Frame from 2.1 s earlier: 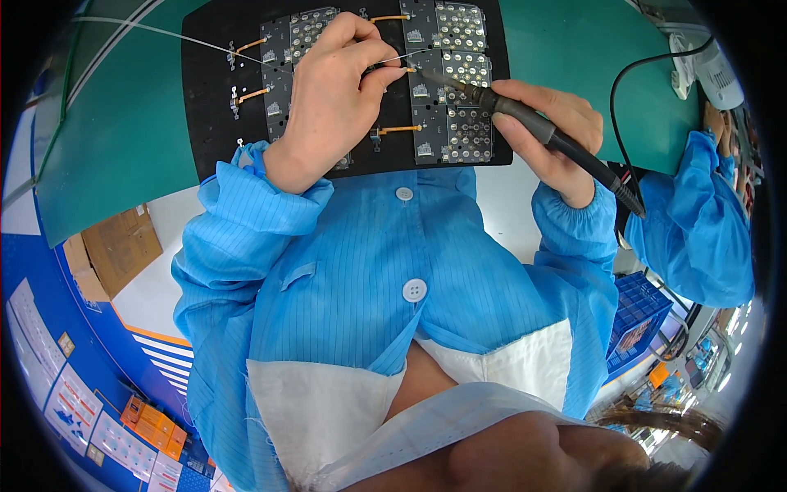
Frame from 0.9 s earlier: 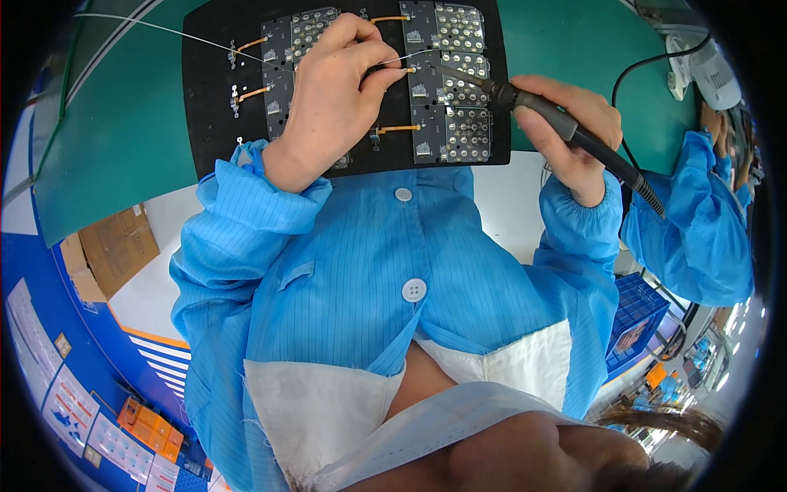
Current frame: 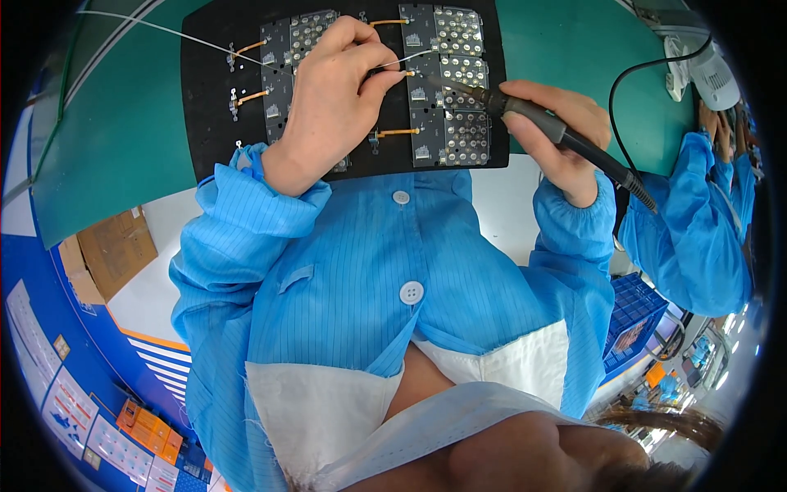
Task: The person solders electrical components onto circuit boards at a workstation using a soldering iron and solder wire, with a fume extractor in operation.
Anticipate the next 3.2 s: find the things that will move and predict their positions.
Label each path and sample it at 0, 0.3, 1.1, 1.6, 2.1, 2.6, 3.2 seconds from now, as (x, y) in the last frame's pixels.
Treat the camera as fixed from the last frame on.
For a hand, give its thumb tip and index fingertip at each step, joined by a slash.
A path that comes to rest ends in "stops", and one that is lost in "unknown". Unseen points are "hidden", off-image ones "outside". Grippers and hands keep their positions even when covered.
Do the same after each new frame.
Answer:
soldering iron: (536, 118) (621, 52) (545, 175) (524, 181) (532, 187) stops
solder wire: (228, 52) (222, 62) (220, 108) (228, 107) (242, 74) stops
left hand: (391, 71)/(391, 60) (364, 64)/(365, 60) (362, 142)/(365, 136) (364, 145)/(367, 139) (392, 134)/(397, 130) (403, 130)/(401, 122) (400, 127)/(399, 119)
right hand: (505, 121)/(507, 89) (584, 26)/(586, 1) (511, 170)/(517, 132) (494, 182)/(497, 149) (501, 188)/(505, 154) stops

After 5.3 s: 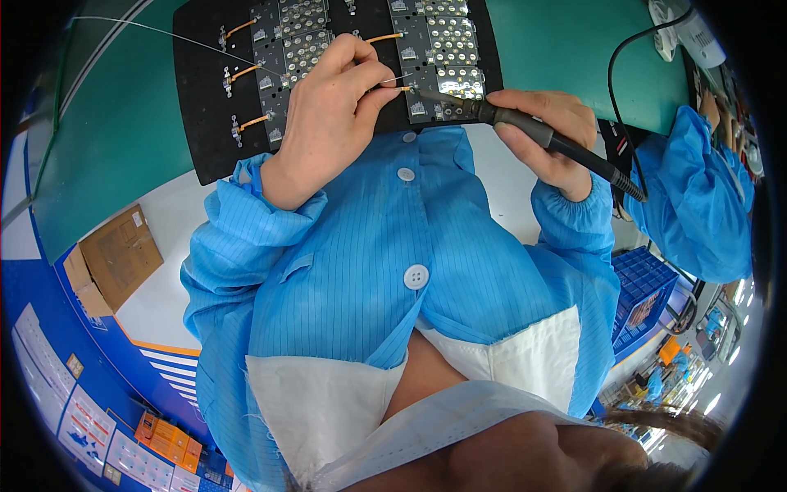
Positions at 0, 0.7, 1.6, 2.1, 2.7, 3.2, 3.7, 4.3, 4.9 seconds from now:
soldering iron: (526, 124) (523, 115) (521, 115) (522, 119) (550, 92) outside outside (474, 63) (423, 67)
solder wire: (234, 57) (225, 59) (220, 62) (217, 65) (201, 72) (110, 159) (99, 187) (17, 250) (142, 203)
black tray of circuit boards: (344, 32) (344, 32) (344, 32) (344, 32) (344, 32) (344, 32) (323, 55) (273, 65) (219, 92)
left hand: (386, 89)/(385, 80) (379, 92)/(376, 85) (373, 91)/(373, 82) (369, 92)/(369, 82) (354, 98)/(351, 88) (179, 134)/(173, 131) (174, 157)/(176, 162) (124, 208)/(136, 177) (160, 174)/(163, 151)
right hand: (497, 133)/(495, 98) (491, 122)/(484, 89) (487, 124)/(479, 89) (487, 128)/(481, 93) (524, 98)/(521, 64) outside outside (440, 53)/(437, 26) (402, 76)/(387, 55)

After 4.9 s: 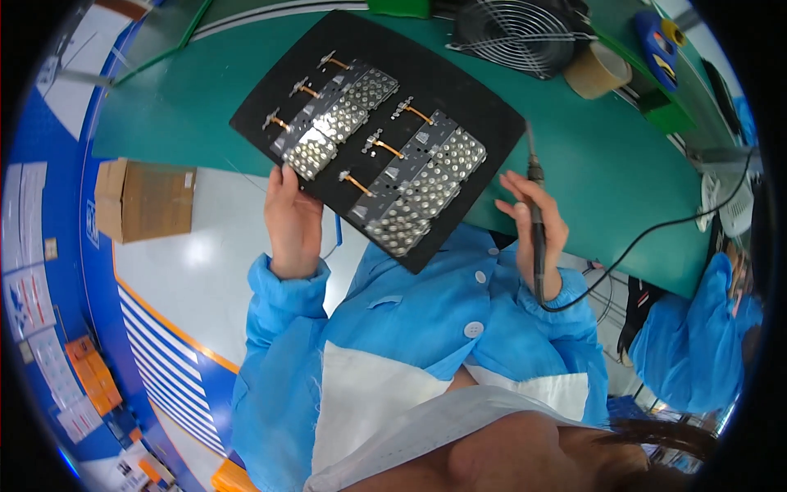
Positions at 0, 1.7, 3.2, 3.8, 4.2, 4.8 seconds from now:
soldering iron: (536, 203) (591, 231) (581, 235) (593, 231) stops
solder wire: (250, 180) hidden hidden (471, 119) (460, 121) (459, 118)
black tray of circuit boards: (375, 135) outside (577, 37) stops
left hand: (282, 167)/(292, 148) (349, 1)/(353, 1) (525, 207)/(535, 201) (540, 215)/(567, 215) stops
right hand: (519, 202)/(516, 182) (576, 227)/(589, 216) (567, 231)/(580, 217) (584, 221)/(584, 204) stops

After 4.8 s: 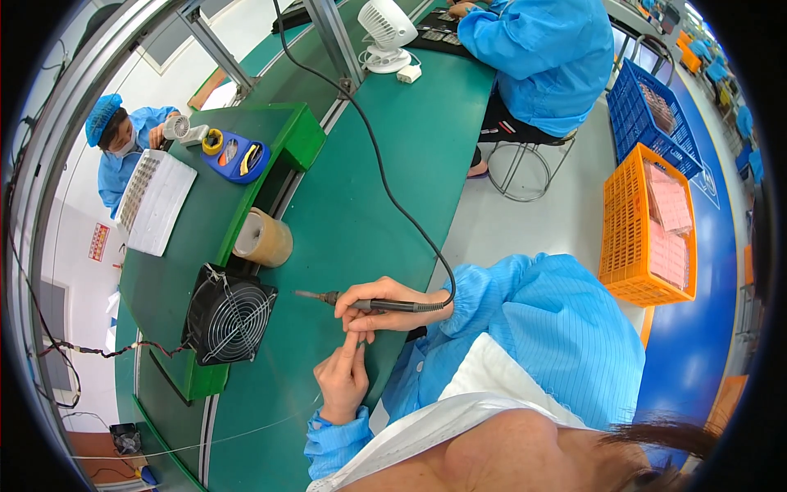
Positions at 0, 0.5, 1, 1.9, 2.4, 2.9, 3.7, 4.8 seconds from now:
soldering iron: (369, 304) (368, 306) (367, 309) (366, 314) (366, 315) (366, 315) (365, 316) (325, 275)
solder wire: (252, 432) (250, 436) (249, 438) (251, 436) (253, 434) (253, 432) (255, 432) (209, 350)
left hand: (357, 349)/(354, 325) (352, 351)/(350, 327) (351, 352)/(348, 330) (352, 351)/(352, 336) (353, 350)/(352, 335) (354, 350)/(352, 336) (355, 350)/(353, 335) (353, 311)/(341, 307)

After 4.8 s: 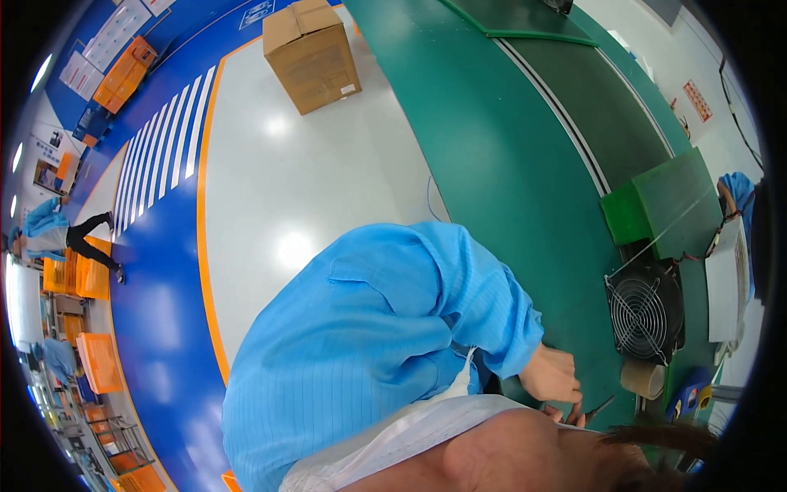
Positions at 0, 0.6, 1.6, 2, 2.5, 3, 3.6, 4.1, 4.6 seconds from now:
soldering iron: (590, 416) (590, 414) (553, 442) (551, 432) (554, 424) (556, 422) (552, 420) (554, 420) (546, 432)
solder wire: (639, 252) (652, 275) (544, 339) (572, 264) (584, 274) (583, 272) (583, 269) (583, 269) (549, 325)
left hand: (556, 404)/(564, 394) (547, 412)/(550, 401) (538, 402)/(546, 408) (545, 389)/(552, 395) (549, 390)/(553, 393) (547, 388)/(554, 394) (544, 387)/(551, 391) stops
right hand: (562, 412)/(584, 411) (565, 414)/(584, 413) (555, 423)/(572, 427) (554, 413)/(574, 412) stops

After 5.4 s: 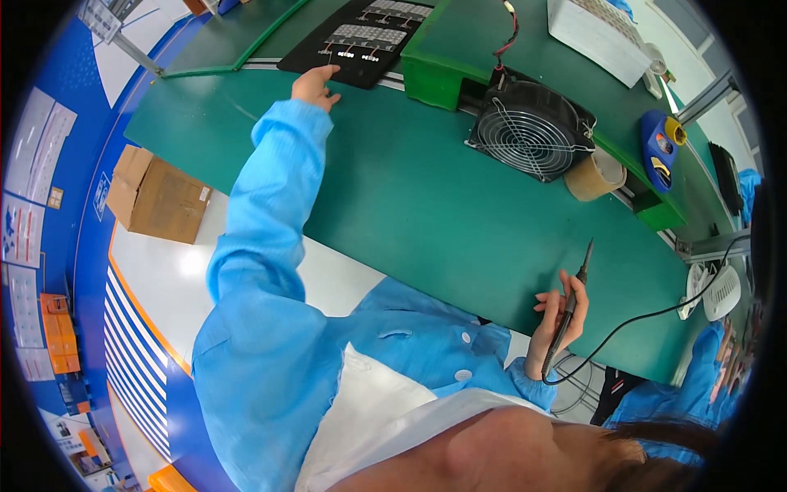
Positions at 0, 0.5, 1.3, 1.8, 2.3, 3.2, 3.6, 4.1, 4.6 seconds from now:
soldering iron: (571, 305) (569, 307) (551, 311) (546, 326) (579, 334) (569, 248) (525, 231) (512, 231) (509, 230)
solder wire: (328, 116) (284, 84) (225, 99) (174, 119) (230, 138) (317, 139) (317, 146) (323, 149) (327, 150)
black tray of circuit boards: (359, 37) (362, 38) (295, 180) (416, 255) (470, 254) (473, 242) stops
left hand: (332, 68)/(332, 64) (344, 64)/(344, 59) (202, 186)/(210, 186) (295, 193)/(302, 198) (366, 195)/(374, 202) (398, 183)/(406, 174) (405, 184)/(405, 179) (408, 187)/(411, 182) (411, 187)/(412, 182)
right hand: (558, 293)/(573, 277) (559, 291)/(573, 276) (537, 292)/(551, 270) (530, 314)/(541, 297) (567, 315)/(583, 299) (545, 251)/(561, 216) (498, 225)/(503, 206) (489, 231)/(492, 206) (488, 231)/(491, 206)

